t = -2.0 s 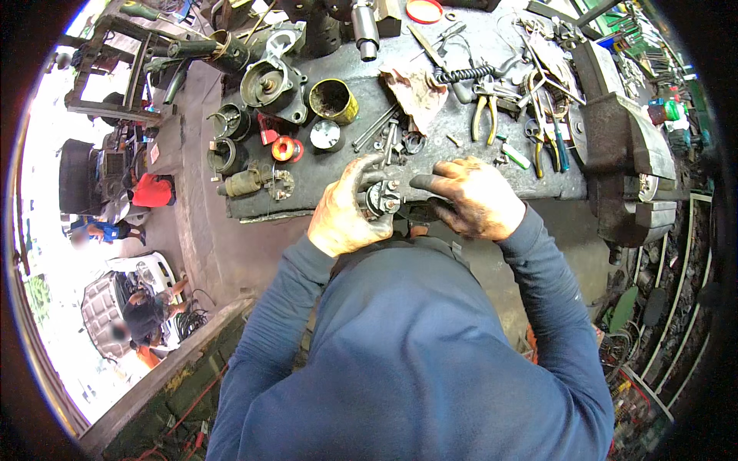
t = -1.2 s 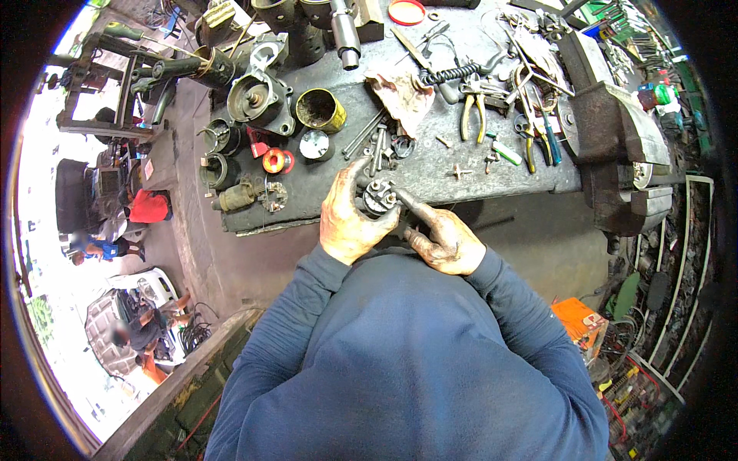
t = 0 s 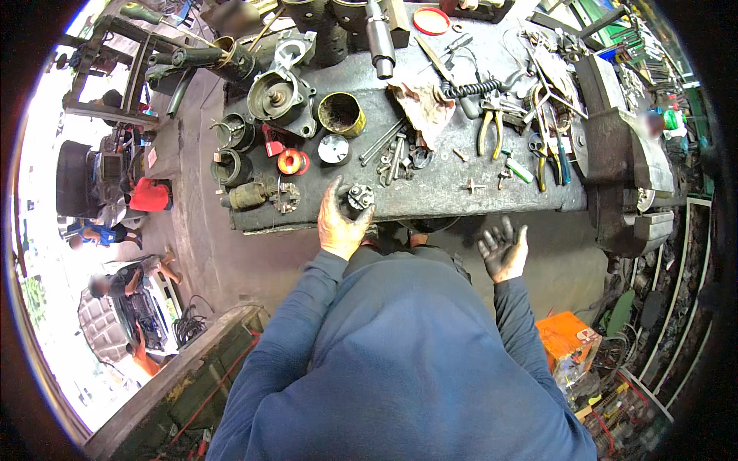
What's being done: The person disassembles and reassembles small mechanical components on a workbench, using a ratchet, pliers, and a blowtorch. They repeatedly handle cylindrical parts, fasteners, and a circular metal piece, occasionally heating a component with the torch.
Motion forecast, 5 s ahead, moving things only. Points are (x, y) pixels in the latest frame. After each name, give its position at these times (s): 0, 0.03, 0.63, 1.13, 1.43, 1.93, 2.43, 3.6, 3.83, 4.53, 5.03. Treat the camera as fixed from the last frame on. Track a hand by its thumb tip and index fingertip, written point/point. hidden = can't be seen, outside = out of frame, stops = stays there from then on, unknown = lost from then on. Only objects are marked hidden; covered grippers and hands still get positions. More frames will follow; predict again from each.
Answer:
left hand: (370, 209)/(339, 179) (371, 209)/(340, 180) (333, 254)/(323, 237) (332, 307)/(323, 308) (360, 332)/(354, 337) (312, 304)/(308, 304) (198, 315)/(192, 316) (98, 220)/(82, 224) (103, 209)/(86, 213) (104, 189)/(85, 192) (103, 181)/(82, 183)
right hand: (523, 223)/(502, 220) (519, 226)/(499, 223) (488, 249)/(492, 253) (485, 240)/(485, 242) (458, 228)/(464, 223) (486, 248)/(487, 241) (481, 196)/(485, 172) (389, 239)/(393, 234) (389, 240)/(392, 234) (493, 178)/(498, 165) (527, 161)/(532, 145)

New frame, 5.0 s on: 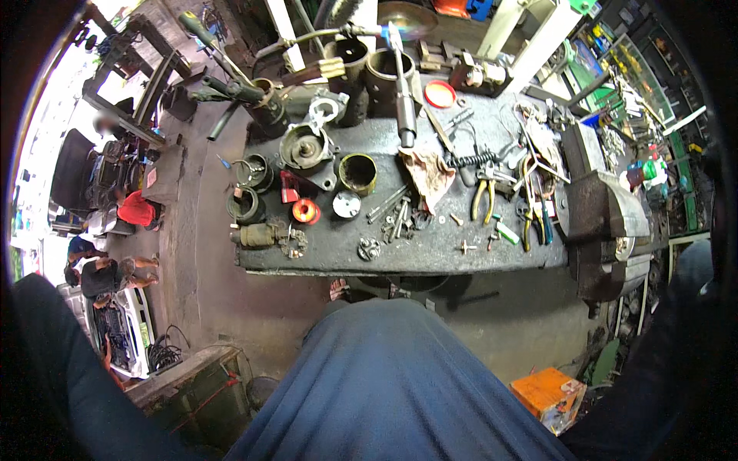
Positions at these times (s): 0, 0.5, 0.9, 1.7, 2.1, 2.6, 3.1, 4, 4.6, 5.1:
small copper bolt: (455, 219) (455, 219) (455, 219) (455, 219) (455, 219) (452, 218) (464, 237) (392, 172) stops
left hand: (124, 183)/(101, 176) (126, 163)/(101, 155) (178, 250)/(151, 248) (299, 290)/(296, 283) (311, 354)/(307, 356) (317, 325)/(314, 318) (314, 356)/(310, 354) (302, 347)/(299, 346) (285, 317)/(283, 313) (286, 336)/(286, 332)
right hand: (515, 226)/(519, 212) (524, 233)/(529, 219) (563, 231)/(573, 214) (507, 270)/(487, 273) (480, 293)/(477, 287) (449, 227)/(456, 224) (454, 243)/(444, 248) (429, 273)/(428, 264) (441, 273)/(438, 274) (441, 279)/(438, 277)

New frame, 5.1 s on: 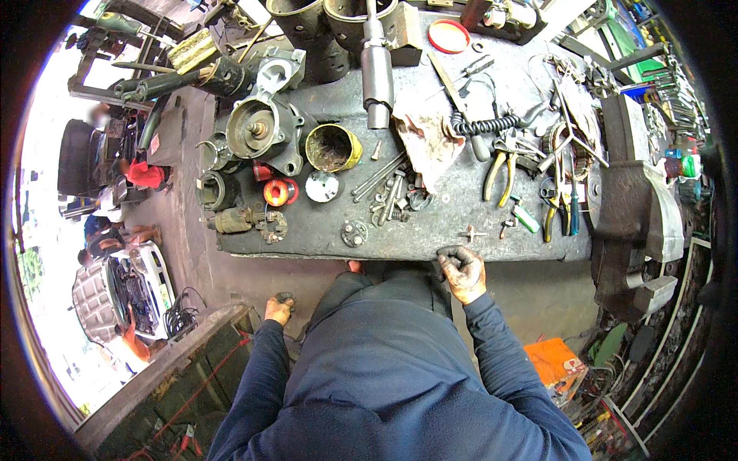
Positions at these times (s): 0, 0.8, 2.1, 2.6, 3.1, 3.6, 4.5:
left hand: (288, 300)/(288, 296) (293, 301)/(291, 297) (285, 273)/(284, 269) (290, 294)/(289, 290) (293, 290)/(291, 285) (299, 297)/(297, 294) (360, 245)/(341, 206)
right hand: (442, 260)/(440, 257) (405, 200)/(403, 187) (395, 224)/(394, 215) (397, 229)/(398, 213) (398, 222)/(396, 215) (403, 231)/(402, 213) (505, 262)/(486, 256)

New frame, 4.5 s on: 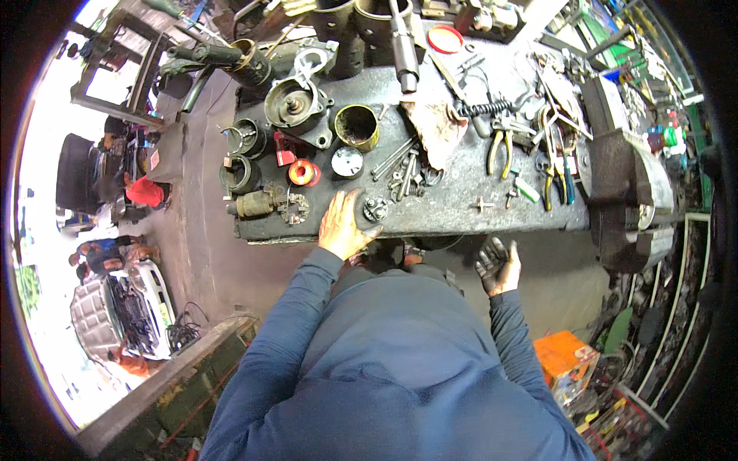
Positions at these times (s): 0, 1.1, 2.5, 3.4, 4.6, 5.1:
round black solenoid cap with terminals: (375, 209) (318, 213) (327, 228) (327, 232) (324, 226) (370, 216)
left hand: (377, 229)/(358, 191) (297, 206)/(336, 212) (305, 221)/(340, 230) (304, 225)/(340, 233) (303, 220)/(339, 229) (378, 229)/(359, 208)
right hand: (512, 241)/(493, 239) (474, 283)/(475, 283) stops

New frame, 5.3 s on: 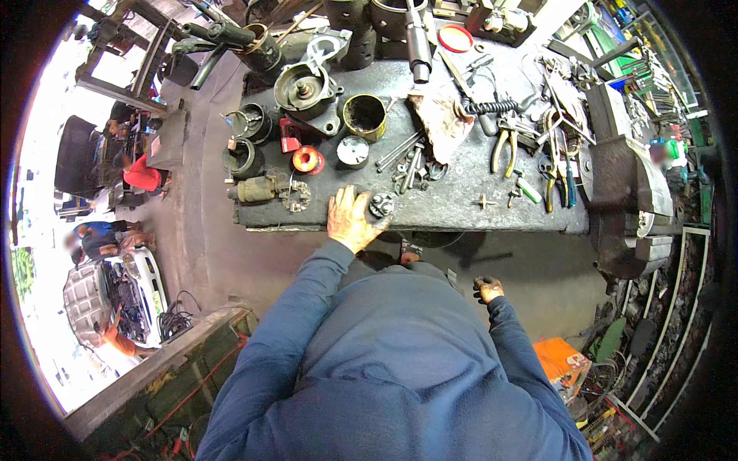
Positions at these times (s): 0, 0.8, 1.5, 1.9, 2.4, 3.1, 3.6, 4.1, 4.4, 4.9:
left hand: (387, 220)/(367, 195) (385, 220)/(369, 186) (386, 223)/(370, 190) (381, 216)/(362, 195) (393, 214)/(361, 214) (393, 221)/(359, 199) (388, 220)/(371, 192) stops
right hand: (473, 279)/(476, 279) (471, 282)/(472, 283) (474, 282)/(476, 282) (480, 278)/(481, 281) (490, 260)/(488, 261) (486, 264)/(485, 266) (470, 275)/(471, 277) (468, 296)/(467, 296) (455, 309)/(455, 310) (451, 247)/(452, 246)

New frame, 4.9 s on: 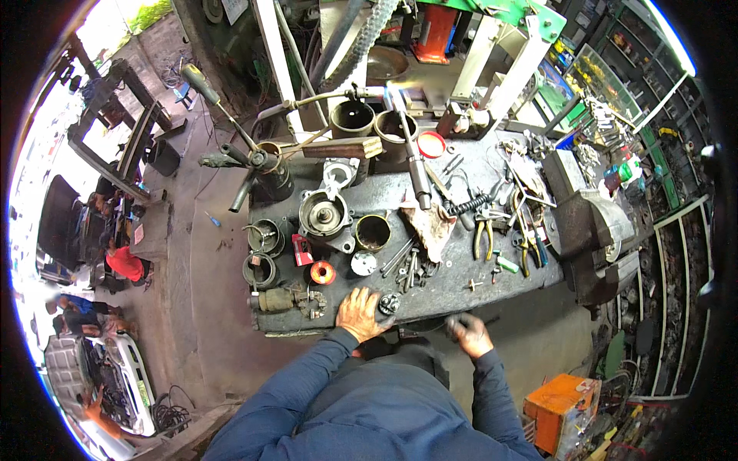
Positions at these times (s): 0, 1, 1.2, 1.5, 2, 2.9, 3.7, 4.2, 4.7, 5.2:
long soldering iron with dark handle: (414, 159) (485, 172) (446, 216) (378, 232) (396, 228) (470, 266) (424, 161) stops
right hand: (451, 327)/(450, 326) (514, 198)/(511, 183) (490, 225)/(485, 203) (412, 225)/(416, 224) (425, 219)/(423, 217) (496, 295)/(472, 288) (436, 168)/(422, 171) (472, 240)/(454, 246) (499, 310)/(486, 313) (481, 327)/(480, 325)

